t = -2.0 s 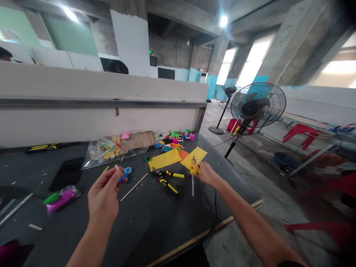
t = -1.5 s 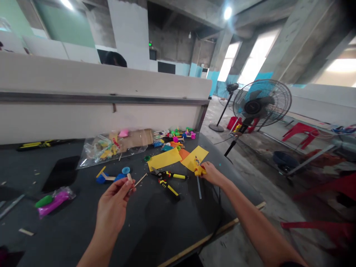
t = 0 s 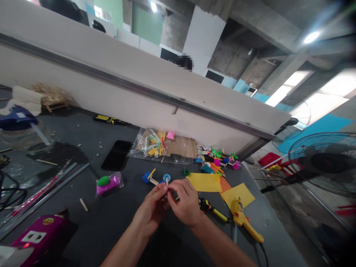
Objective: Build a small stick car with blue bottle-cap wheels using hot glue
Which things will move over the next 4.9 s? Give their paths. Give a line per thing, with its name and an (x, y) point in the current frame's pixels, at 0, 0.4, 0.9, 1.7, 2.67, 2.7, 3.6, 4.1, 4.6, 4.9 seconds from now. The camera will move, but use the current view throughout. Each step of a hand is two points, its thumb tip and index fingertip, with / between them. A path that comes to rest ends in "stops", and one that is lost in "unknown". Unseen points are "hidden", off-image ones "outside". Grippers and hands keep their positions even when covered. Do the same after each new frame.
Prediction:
stick car with blue bottle-cap wheels: (152, 179) (152, 179) (152, 179) (152, 179) (155, 182) (155, 182) (155, 183) stops
short wooden stick piece: (167, 182) (167, 181) (169, 181) (168, 178) (158, 183) (158, 183) (155, 183) (156, 186) hidden hidden
left hand: (169, 188)/(166, 185) (168, 187)/(165, 181) (170, 186)/(168, 180) (167, 193)/(164, 188) (154, 196)/(156, 190) (154, 196)/(156, 190) (153, 194)/(157, 190) (158, 193)/(156, 191) (162, 197)/(158, 188) (162, 196)/(160, 189)
right hand: (171, 191)/(167, 189) (171, 190)/(166, 186) (173, 190)/(169, 186) (173, 182)/(170, 179) (161, 182)/(160, 182) (161, 182)/(160, 182) (159, 182)/(158, 185) (159, 184)/(158, 187) (160, 187)/(158, 191) (160, 187)/(158, 191)

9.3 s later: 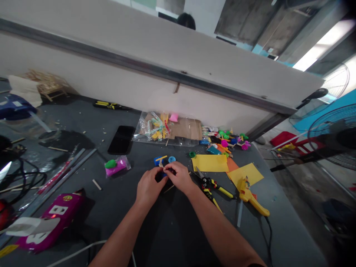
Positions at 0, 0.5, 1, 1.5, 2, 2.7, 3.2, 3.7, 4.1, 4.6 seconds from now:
right hand: (165, 170)/(164, 170) (165, 170)/(163, 171) (165, 170)/(163, 171) (165, 170)/(163, 171) (167, 170)/(164, 169) (170, 169)/(167, 163) (163, 167)/(162, 168) stops

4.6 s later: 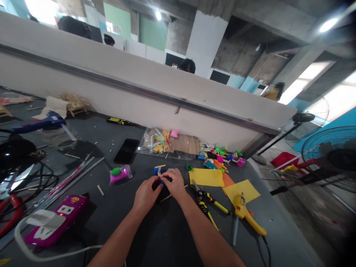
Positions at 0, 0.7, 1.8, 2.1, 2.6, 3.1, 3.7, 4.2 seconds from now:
left hand: (159, 185)/(160, 179) (160, 185)/(160, 179) (160, 185)/(160, 178) (160, 185)/(160, 177) (160, 185)/(160, 178) (160, 185)/(161, 179) (160, 185)/(158, 178) (150, 181)/(146, 180)
right hand: (161, 177)/(161, 178) (162, 177)/(161, 178) (161, 177)/(161, 178) (161, 177)/(160, 178) (163, 178)/(161, 177) (163, 177)/(161, 178) (171, 176)/(167, 171) (176, 186)/(171, 184)

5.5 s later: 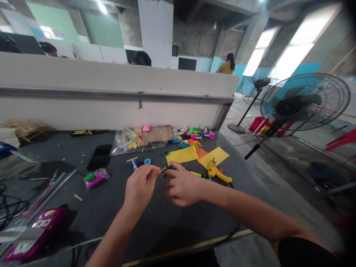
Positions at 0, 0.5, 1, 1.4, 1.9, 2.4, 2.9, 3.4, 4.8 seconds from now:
right hand: (171, 199)/(171, 198) (168, 203)/(170, 205) (183, 179)/(180, 186) (147, 207)/(144, 199) (143, 177)/(143, 175) (137, 189)/(136, 194) (141, 181)/(139, 179) (133, 215)/(132, 224) (188, 181)/(186, 191)

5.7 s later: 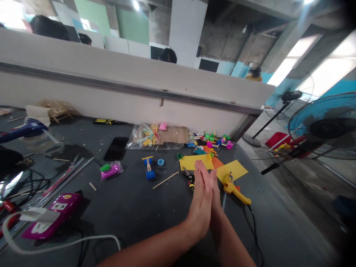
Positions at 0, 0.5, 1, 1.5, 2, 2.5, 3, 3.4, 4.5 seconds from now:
yellow hot glue gun: (233, 188) (233, 188) (233, 188) (233, 188) (233, 188) (229, 185) (253, 186) (188, 179) (174, 177)
stick car with blue bottle-cap wheels: (149, 168) (149, 168) (149, 167) (160, 165) (159, 166) (160, 165) (160, 166) stops
left hand: (201, 174)/(194, 164) (185, 200)/(188, 187) (137, 169)/(137, 162) (151, 171)/(153, 159) (155, 169)/(153, 158) (155, 169)/(151, 157) (154, 170)/(153, 160) (156, 174)/(155, 167) (161, 176)/(156, 171)

